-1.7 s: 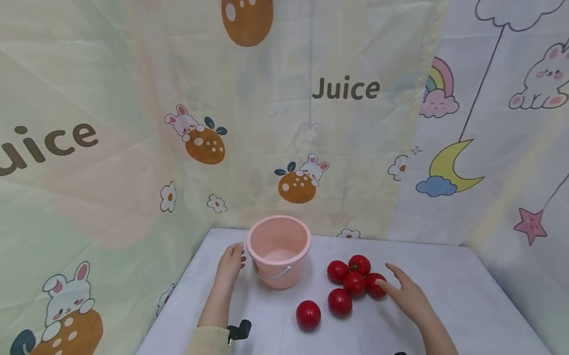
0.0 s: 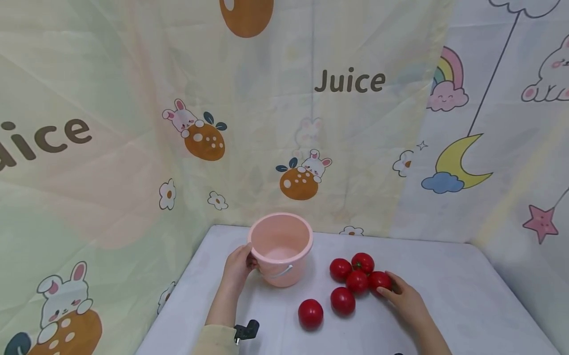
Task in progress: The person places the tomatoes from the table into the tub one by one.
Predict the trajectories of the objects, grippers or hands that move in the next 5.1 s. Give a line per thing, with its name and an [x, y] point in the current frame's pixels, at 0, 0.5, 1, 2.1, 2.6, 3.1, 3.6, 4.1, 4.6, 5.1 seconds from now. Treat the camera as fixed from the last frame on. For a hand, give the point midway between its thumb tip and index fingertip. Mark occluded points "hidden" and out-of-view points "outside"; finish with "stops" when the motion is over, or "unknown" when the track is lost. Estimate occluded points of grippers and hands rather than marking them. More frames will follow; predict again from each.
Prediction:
red tomato: [380, 283] [380, 283] [383, 275] [381, 243] [372, 229] [355, 213] [334, 208] [308, 206] [279, 220] [271, 236]
right hand: [385, 282] [386, 281] [389, 272] [389, 242] [380, 226] [363, 210] [342, 206] [311, 204] [281, 219] [272, 234]

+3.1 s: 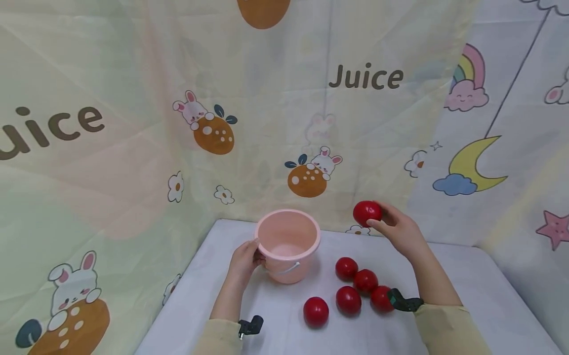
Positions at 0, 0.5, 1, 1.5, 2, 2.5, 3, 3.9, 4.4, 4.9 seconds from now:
red tomato: [367, 213] [346, 207] [319, 204] [289, 217] [279, 233] [276, 239] [278, 246] [288, 253] stops
right hand: [375, 210] [352, 205] [321, 202] [290, 216] [279, 231] [277, 238] [278, 245] [286, 219] [335, 216] [381, 265]

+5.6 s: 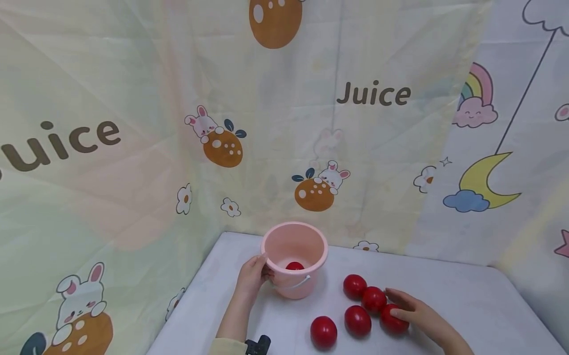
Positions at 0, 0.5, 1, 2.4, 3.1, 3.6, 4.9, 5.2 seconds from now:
red tomato: [394, 319] [394, 318] [395, 317] [396, 286] [383, 263] [361, 228] [292, 226] [287, 236]
right hand: [390, 304] [392, 313] [394, 314] [396, 282] [383, 259] [362, 226] [292, 225] [285, 234]

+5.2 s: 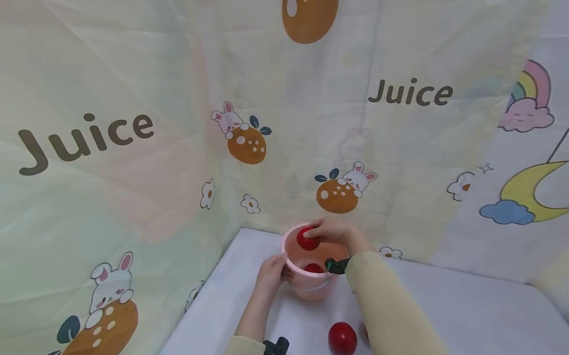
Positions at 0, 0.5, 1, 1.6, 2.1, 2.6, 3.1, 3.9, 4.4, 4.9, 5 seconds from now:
red tomato: [309, 238] [304, 248] [305, 255] [309, 260] stops
right hand: [306, 235] [300, 242] [301, 251] [304, 245] [342, 218] [400, 276] [407, 301] [405, 310] stops

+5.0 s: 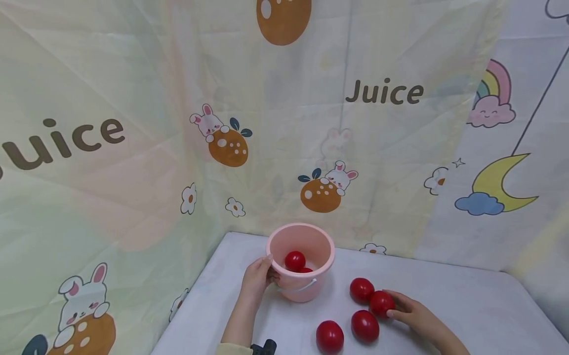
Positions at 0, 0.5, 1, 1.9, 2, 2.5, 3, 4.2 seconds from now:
red tomato: [381, 304] [382, 304] [388, 300] [393, 288] [393, 287] [391, 277] [386, 267] [352, 231]
right hand: [386, 305] [387, 305] [393, 301] [400, 287] [400, 286] [398, 278] [392, 266] [360, 229]

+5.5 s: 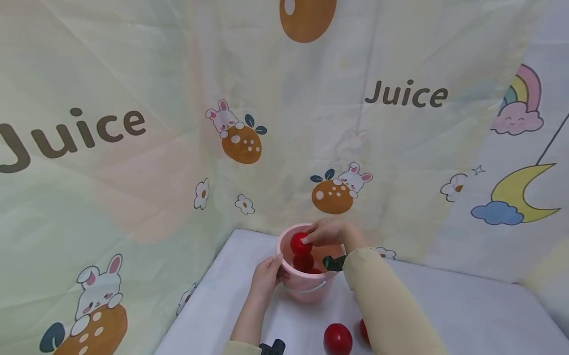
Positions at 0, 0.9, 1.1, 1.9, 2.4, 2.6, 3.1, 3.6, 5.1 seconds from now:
red tomato: [301, 244] [303, 261] stops
right hand: [305, 241] [298, 250] [298, 249] [302, 228] [346, 226] [367, 239] [381, 280] [379, 292] [377, 295]

